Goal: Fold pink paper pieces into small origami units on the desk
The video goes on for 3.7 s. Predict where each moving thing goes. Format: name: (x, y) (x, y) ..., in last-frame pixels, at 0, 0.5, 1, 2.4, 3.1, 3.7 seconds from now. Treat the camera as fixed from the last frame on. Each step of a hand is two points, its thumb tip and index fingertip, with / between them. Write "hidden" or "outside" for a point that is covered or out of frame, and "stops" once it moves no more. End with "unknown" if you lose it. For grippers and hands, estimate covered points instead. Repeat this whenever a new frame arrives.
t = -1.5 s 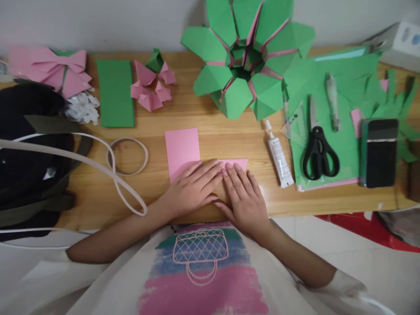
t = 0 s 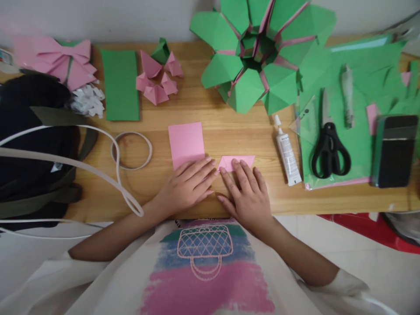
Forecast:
left hand: (213, 188)/(217, 172) (214, 188)/(217, 173) (214, 190)/(218, 173) (221, 199)/(221, 172) (223, 202)/(219, 174) (219, 179)/(216, 176)
right hand: (218, 194)/(221, 169) (218, 194)/(219, 170) (218, 194)/(219, 170) (221, 195)/(223, 171) (244, 190)/(245, 169) (241, 167)/(242, 157)

